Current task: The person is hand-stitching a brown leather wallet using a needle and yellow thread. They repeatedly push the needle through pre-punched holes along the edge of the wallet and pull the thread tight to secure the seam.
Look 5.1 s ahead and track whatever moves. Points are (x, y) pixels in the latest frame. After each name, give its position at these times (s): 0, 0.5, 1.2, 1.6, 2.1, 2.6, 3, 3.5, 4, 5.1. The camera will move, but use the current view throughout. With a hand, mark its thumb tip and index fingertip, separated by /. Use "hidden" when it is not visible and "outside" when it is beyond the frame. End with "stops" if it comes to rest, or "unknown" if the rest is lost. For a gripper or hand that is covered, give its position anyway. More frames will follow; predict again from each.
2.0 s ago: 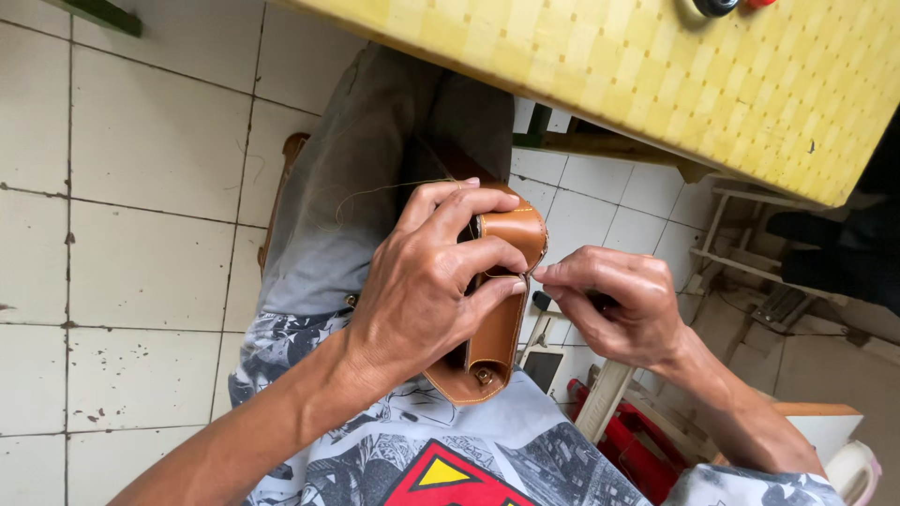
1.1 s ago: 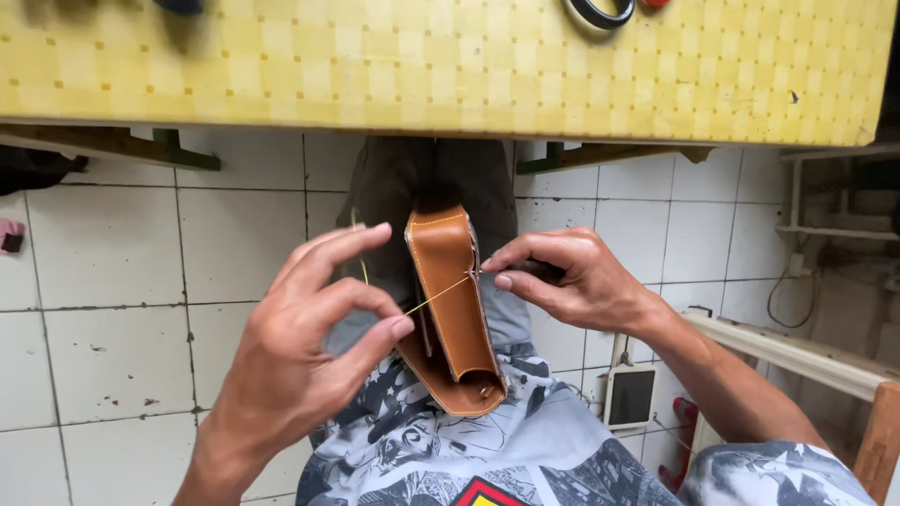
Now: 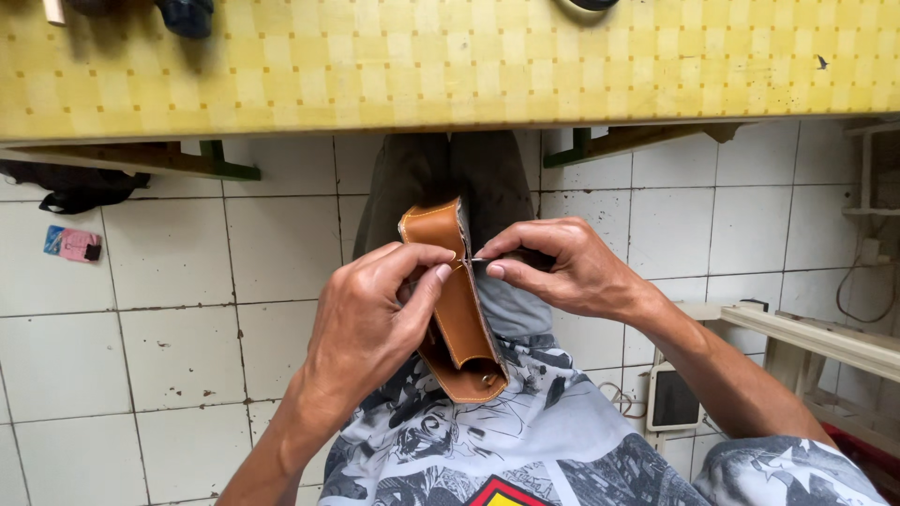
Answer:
stitching awl needle with dark handle: (517, 257) (517, 260) hidden hidden hidden hidden hidden hidden hidden (480, 259)
yellow thread: (458, 264) (453, 271) (476, 277) (483, 265) (479, 263) (496, 256) (485, 257) (409, 261) (398, 260) (414, 261)
left hand: (441, 267)/(453, 261) (439, 282)/(453, 266) (455, 284)/(469, 279) (450, 278)/(469, 273) (451, 272)/(467, 268) (448, 265)/(456, 264) (432, 272)/(443, 265) (347, 266)/(358, 253) (344, 261)/(354, 250) (336, 281)/(329, 260)
right hand: (488, 262)/(478, 258) (487, 264)/(474, 260) (502, 266)/(514, 279) (499, 262)/(498, 270) (506, 253)/(484, 256) (554, 243)/(531, 246) (544, 248)/(522, 250) (453, 249)/(442, 233) (464, 272)/(460, 251) (449, 270)/(446, 246)

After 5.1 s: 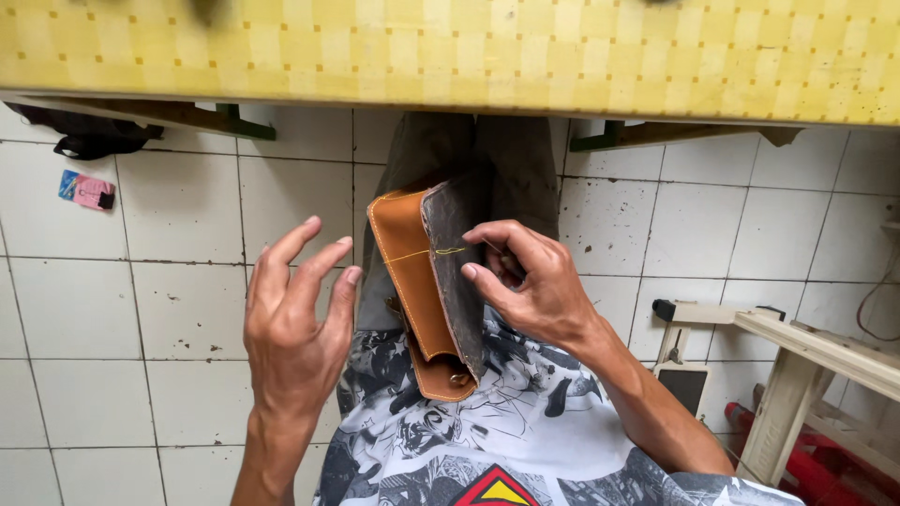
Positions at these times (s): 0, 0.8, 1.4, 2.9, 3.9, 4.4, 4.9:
stitching awl needle with dark handle: (503, 257) (528, 229) (517, 222) (505, 225) (547, 259) (512, 254) (479, 214)
yellow thread: (433, 253) (455, 247) (443, 249) (443, 250) (437, 259) (439, 261) (411, 260)
left hand: (349, 268)/(343, 244) (412, 252)/(407, 249) (396, 253)/(396, 253) (391, 267)/(391, 268) (361, 256)/(376, 273) (403, 261)/(409, 251) (393, 263)/(374, 259)
right hand: (469, 265)/(468, 240) (511, 245)/(514, 249) (490, 231)/(490, 214) (493, 211)/(499, 219) (518, 263)/(512, 240) (472, 258)/(467, 260) (430, 221)/(439, 218)

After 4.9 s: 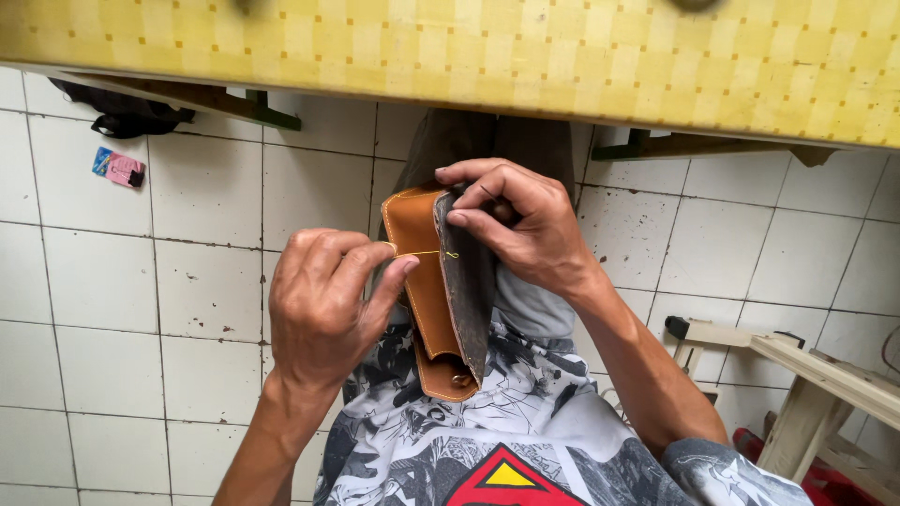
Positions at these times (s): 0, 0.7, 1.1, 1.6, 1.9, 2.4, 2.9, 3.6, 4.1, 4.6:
brown leather wallet: (444, 285) (406, 287) (406, 293) (403, 278) (396, 275) (390, 276) (391, 275) (492, 294) (514, 298) (508, 289)
stitching awl needle with dark handle: (498, 211) (436, 219) (440, 229) (414, 238) (398, 243) (377, 250) (378, 249) (619, 303) (645, 308) (643, 300)
yellow thread: (426, 253) (370, 232) (354, 243) stops
left hand: (408, 254)/(390, 249) (341, 213)/(338, 243) (293, 245)/(240, 225) (367, 270)/(347, 227) (362, 267)/(345, 228) (360, 267)/(343, 228) (364, 267)/(344, 222) (534, 300)/(514, 245) (565, 306)/(552, 257) (560, 305)/(554, 262)
right hand: (448, 215)/(457, 213) (394, 218)/(403, 217) (402, 227)/(412, 231) (409, 276)/(423, 268) (424, 253)/(409, 238) (397, 271)/(376, 245) (399, 270)/(377, 244) (581, 304)/(576, 293) (609, 300)/(601, 296) (607, 308)/(599, 302)

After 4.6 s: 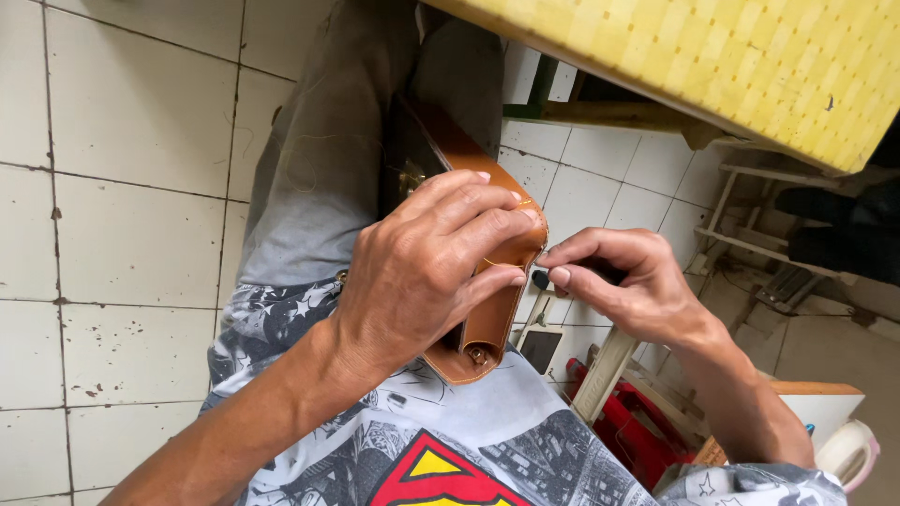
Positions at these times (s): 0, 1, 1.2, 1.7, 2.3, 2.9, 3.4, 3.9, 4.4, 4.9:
brown leather wallet: (475, 253) (468, 240) (468, 242) (465, 240) (476, 236) (442, 263) (412, 265) (438, 256) (454, 252) (454, 252)
stitching awl needle with dark handle: (591, 267) (596, 285) (596, 275) (574, 263) (568, 241) (544, 243) (521, 242) (531, 233) (541, 234) (550, 235)
yellow thread: (492, 261) hidden hidden hidden hidden hidden (427, 250) (472, 239) (458, 259) (494, 257)
left hand: (517, 271)/(527, 223) (525, 272)/(534, 224) (524, 275)/(535, 225) (516, 270)/(522, 220) (525, 245)/(485, 260) (485, 247)/(471, 234) (449, 253)/(439, 236) (473, 242)/(449, 232) (386, 285)/(368, 290) (476, 277)/(485, 262)
right hand: (554, 274)/(544, 267) (562, 282)/(557, 276) (560, 278)/(552, 273) (549, 268)/(547, 269) (541, 256)/(548, 248) (519, 251)/(518, 240) (488, 257)/(487, 245) (503, 241)/(504, 232) (538, 238)/(539, 236) (523, 245)/(529, 242)

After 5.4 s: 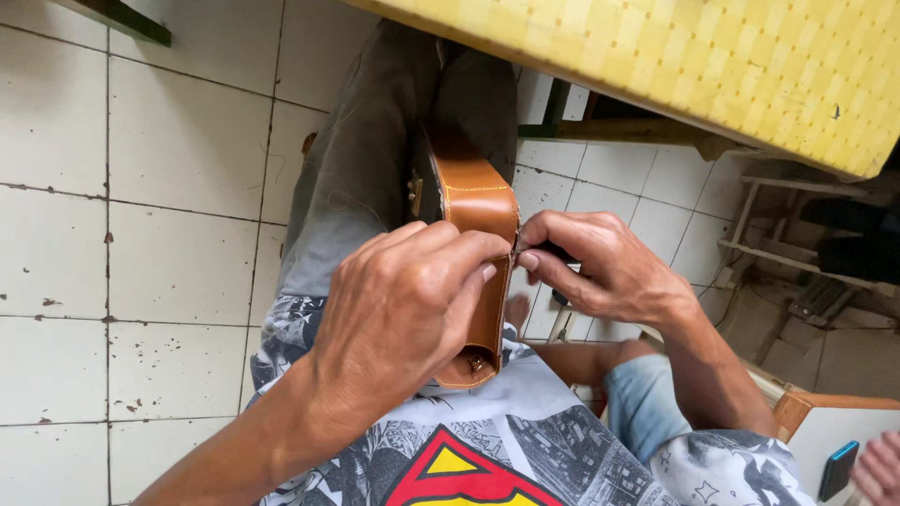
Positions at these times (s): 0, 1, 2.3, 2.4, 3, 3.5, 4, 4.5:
stitching awl needle with dark handle: (548, 252) (559, 237) (564, 248) (543, 248) (535, 230) (520, 240) (522, 234) hidden
yellow thread: (509, 256) (522, 237) (448, 238) (456, 239) (469, 241) (455, 238) (457, 244) (422, 243)
left hand: (483, 267)/(498, 251) (502, 231)/(503, 228) (400, 225)/(403, 221) (411, 227)/(409, 224) (418, 223)/(418, 216) (388, 228)/(389, 213) (412, 260)/(407, 243) (370, 269)/(365, 248)
right hand: (523, 259)/(526, 257) (567, 234)/(546, 219) (532, 247)/(526, 229) (508, 250)/(501, 230) (510, 229)/(511, 220) (489, 244)/(480, 231) (485, 236)/(496, 236) (462, 242)/(456, 224)

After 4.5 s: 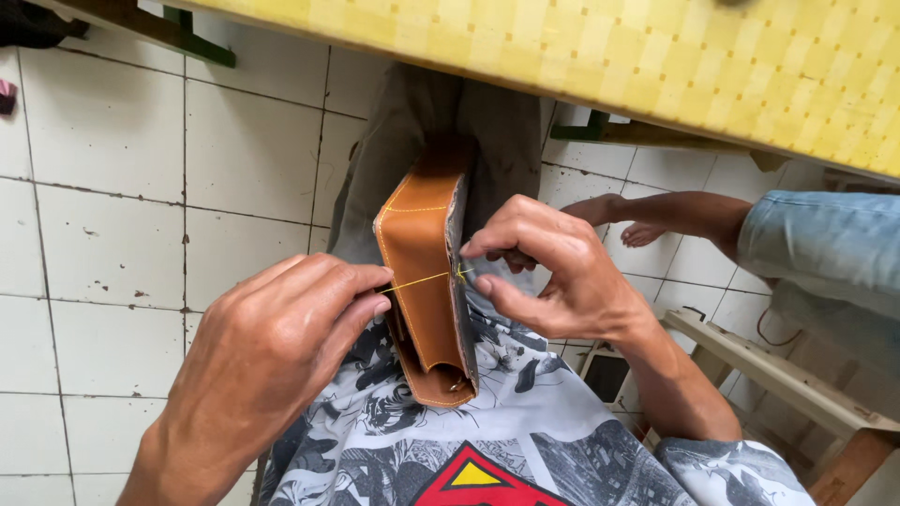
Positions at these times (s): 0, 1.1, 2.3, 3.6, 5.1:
stitching awl needle with dark handle: hidden (523, 263) (503, 277) (659, 267) (527, 267)
yellow thread: (433, 277) (462, 261) (449, 271) (443, 287) (437, 287)
left hand: (384, 301)/(380, 281) (422, 280)/(411, 279) (442, 301)/(421, 277) (369, 282)/(387, 296) (465, 295)/(393, 311)
right hand: (474, 274)/(468, 256) (536, 252)/(516, 254) (458, 286)/(464, 274) (634, 254)/(635, 245) (489, 265)/(478, 268)

